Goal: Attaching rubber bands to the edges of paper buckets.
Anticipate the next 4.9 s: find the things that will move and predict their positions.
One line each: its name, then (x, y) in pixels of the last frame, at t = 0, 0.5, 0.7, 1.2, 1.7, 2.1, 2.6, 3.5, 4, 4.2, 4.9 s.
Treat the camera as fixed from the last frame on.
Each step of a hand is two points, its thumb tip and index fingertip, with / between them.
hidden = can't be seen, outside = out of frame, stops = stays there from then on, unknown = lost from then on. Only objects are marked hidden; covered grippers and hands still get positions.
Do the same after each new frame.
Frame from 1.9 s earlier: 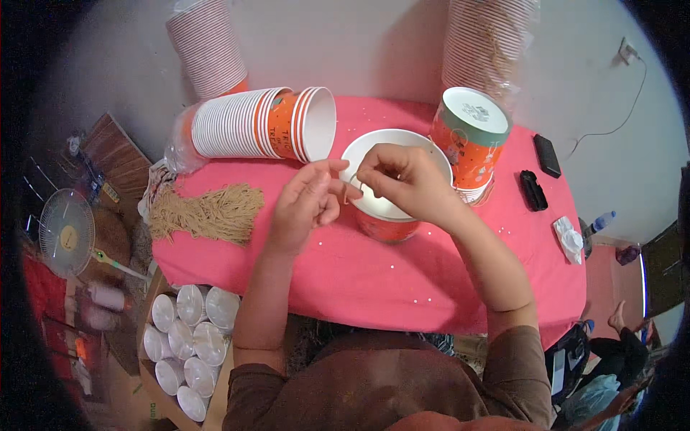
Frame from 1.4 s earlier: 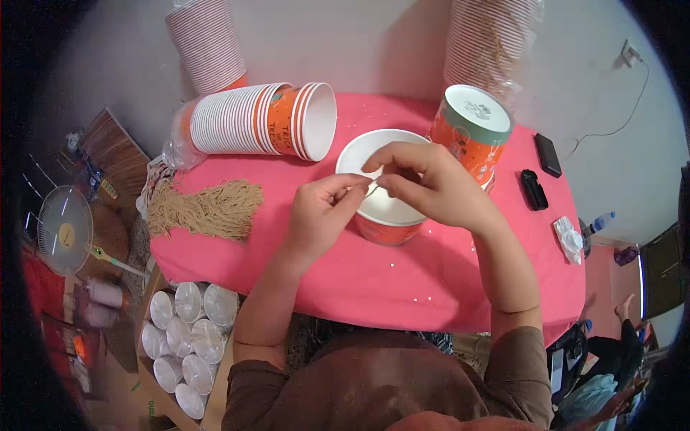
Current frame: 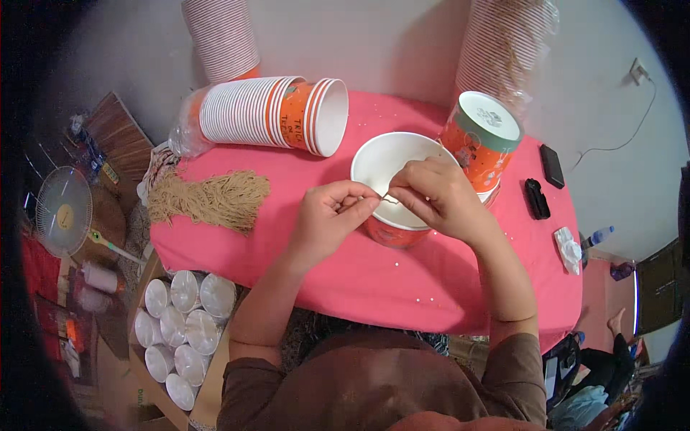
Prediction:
tan string piece: (387, 198) (379, 199) (381, 202) (388, 199) (373, 207) (361, 202) (364, 201) (368, 209) (383, 199) (386, 200) (410, 188)
left hand: (371, 203)/(374, 196) (365, 198)/(367, 200) (368, 201)/(368, 201) (369, 204)/(369, 201) (362, 209)/(367, 202) (365, 209)/(365, 202) (357, 201)/(356, 198) (354, 206)/(362, 205) (360, 206)/(363, 202) (360, 213)/(363, 211) (364, 216)/(362, 212)
right hand: (398, 195)/(402, 189) (394, 205)/(391, 187) (392, 207)/(397, 196) (396, 193)/(410, 192) (368, 198)/(386, 194) (362, 197)/(383, 199) (362, 188)/(378, 195) (383, 213)/(377, 206) (402, 202)/(402, 198) (412, 200)/(411, 196) (451, 183)/(450, 169)

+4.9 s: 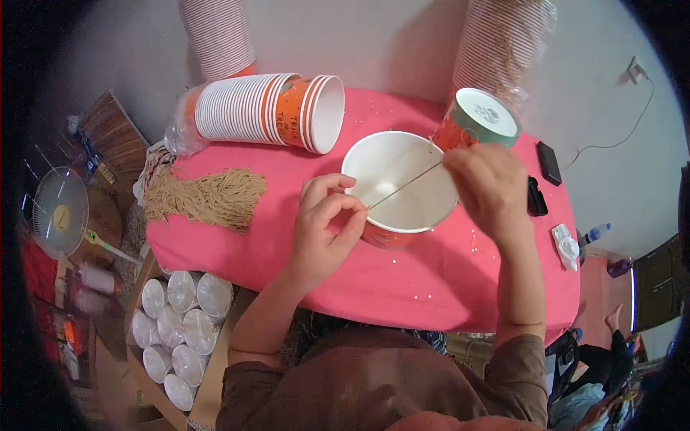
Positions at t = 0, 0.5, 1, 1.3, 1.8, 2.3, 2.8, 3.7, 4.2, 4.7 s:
orange paper bucket: (398, 189) (393, 179) (451, 187) (514, 102) (485, 130) (476, 133) stops
orange paper bucket: (327, 114) (327, 114) (327, 114) (327, 114) (327, 114) (327, 114) (327, 114) (356, 119) (397, 174) (400, 179)
tan string piece: (408, 184) (429, 198) (420, 105) hidden hidden hidden hidden hidden hidden hidden
left hand: (361, 212)/(359, 208) (349, 209)/(351, 186) (348, 175)/(348, 161) (350, 188)/(351, 177) (352, 196)/(353, 188) (344, 188)/(343, 179) (319, 125)/(307, 125) (329, 153)/(320, 96) (253, 149)/(251, 138) (226, 201)/(228, 194)
right hand: (449, 179)/(448, 165) (478, 204)/(484, 193) (502, 193)/(506, 159) (554, 81)/(545, 85) (520, 97)/(516, 111) (507, 104)/(507, 113) (437, 155)/(436, 133) (360, 151)/(366, 151) (394, 232)/(400, 219) (389, 236)/(389, 224)

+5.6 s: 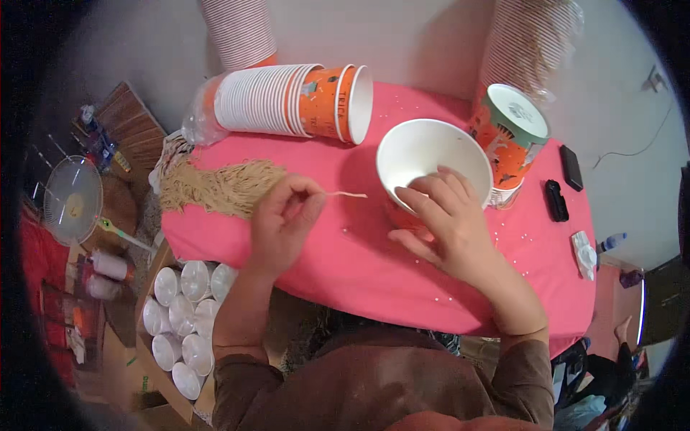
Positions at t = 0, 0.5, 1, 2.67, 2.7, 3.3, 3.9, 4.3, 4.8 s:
tan string piece: (332, 194) (387, 234) (385, 202) (421, 196) (420, 202) (415, 199) (410, 193) (415, 188) (402, 199)
left hand: (317, 196)/(314, 195) (380, 239)/(379, 217) (383, 208)/(379, 206) (366, 204)/(379, 193) (368, 201)/(379, 190) (380, 182)/(382, 175) (391, 182)/(394, 183) (389, 189)/(394, 188) (394, 204)/(398, 199)
right hand: (403, 232)/(406, 196) (411, 240)/(411, 228) (432, 203)/(432, 191) (481, 195)/(481, 185) (477, 197)/(477, 188) (453, 200)/(450, 195) (435, 192)/(434, 177) (438, 191)/(442, 183) (410, 201)/(415, 193)

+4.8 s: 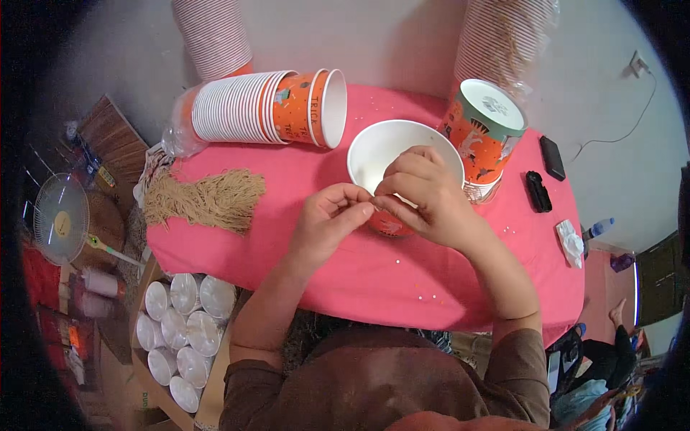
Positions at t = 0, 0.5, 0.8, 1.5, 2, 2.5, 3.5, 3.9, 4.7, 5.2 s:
tan string piece: (374, 201) (377, 203) (377, 204) (377, 204) (381, 195) (387, 203) (425, 179) (421, 168) (433, 139) (362, 184)
left hand: (367, 206)/(371, 202) (370, 205)/(369, 200) (367, 203)/(366, 196) (363, 205)/(366, 203) (360, 208)/(363, 204) (364, 208)/(364, 196) (391, 239)/(396, 215) (330, 160)/(330, 153) (376, 247)/(388, 245) (391, 239)/(394, 234)
right hand: (382, 203)/(386, 195) (379, 196)/(388, 197) (376, 203)/(392, 209) (386, 209)/(385, 202) (403, 192)/(404, 184) (407, 203)/(406, 192) (462, 173)/(468, 166) (468, 189)/(468, 182) (484, 139)/(480, 129) (417, 243)/(397, 205)

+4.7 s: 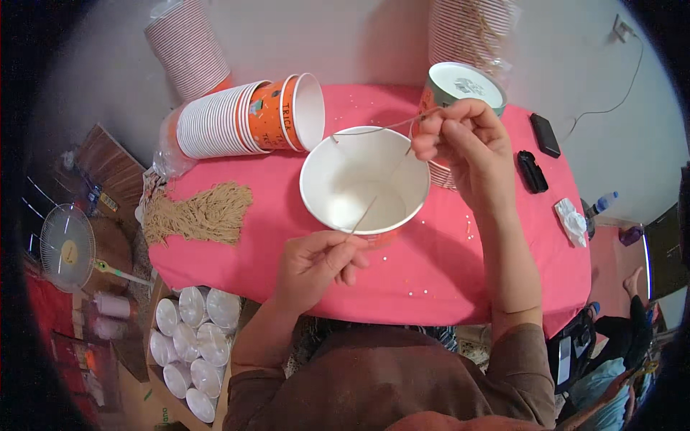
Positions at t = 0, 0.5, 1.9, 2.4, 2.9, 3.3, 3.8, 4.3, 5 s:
orange paper bucket: (364, 186) (364, 181) (390, 178) (390, 178) (389, 167) (381, 162) (366, 180) stops
tan string piece: (397, 129) (332, 184) (378, 169) (377, 171) (389, 159) (398, 145) (345, 186) (320, 183) (328, 155)
left hand: (353, 246)/(366, 243) (366, 237)/(369, 232) (360, 247)/(367, 235) (360, 248)/(366, 235) (362, 227)/(354, 217) (363, 207)/(359, 200) (285, 177)/(291, 175) (287, 175)/(289, 165) (320, 169)/(330, 165)
right hand: (451, 122)/(446, 111) (389, 239)/(364, 203) (400, 235)/(405, 230) (398, 238)/(400, 233) (393, 228)/(385, 214) (379, 203)/(378, 195) (387, 186)/(379, 171) (327, 185)/(331, 177) (337, 192)/(340, 185)

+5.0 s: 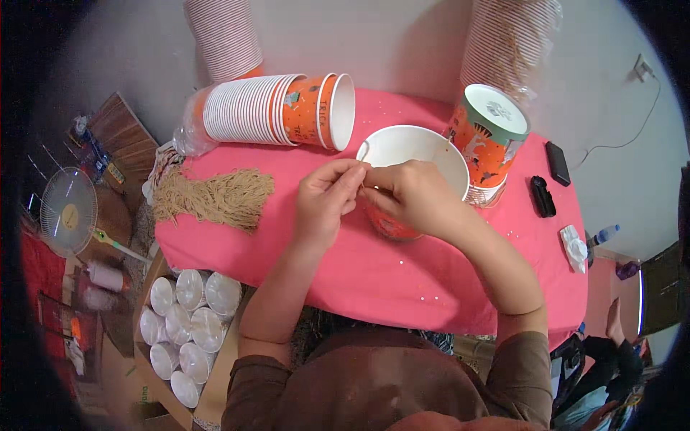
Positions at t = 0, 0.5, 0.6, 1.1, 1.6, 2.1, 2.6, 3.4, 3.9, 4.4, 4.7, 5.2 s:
tan string piece: (364, 156) (387, 201) (394, 203) (389, 197) (396, 185) (386, 207) (380, 204) (380, 209) (384, 202) (390, 195) (391, 198) (388, 204)
left hand: (354, 168)/(364, 166) (362, 175)/(370, 175) (371, 181)/(375, 180) (370, 190)/(379, 198) (373, 199)/(378, 195) (374, 208)/(379, 203) (379, 208)/(376, 202) (369, 202)/(370, 201) (370, 203)/(376, 200) (366, 209)/(372, 207) (361, 212)/(367, 209) (379, 209)/(376, 201)
right hand: (369, 193)/(372, 187) (422, 200)/(418, 191) (418, 198)/(413, 190) (399, 187)/(398, 176) (412, 181)/(416, 177) (389, 202)/(395, 195) (386, 198)/(392, 198) (388, 207)/(386, 198) (393, 203)/(391, 197) (411, 193)/(411, 186) (417, 196)/(415, 188) (410, 213)/(403, 199)

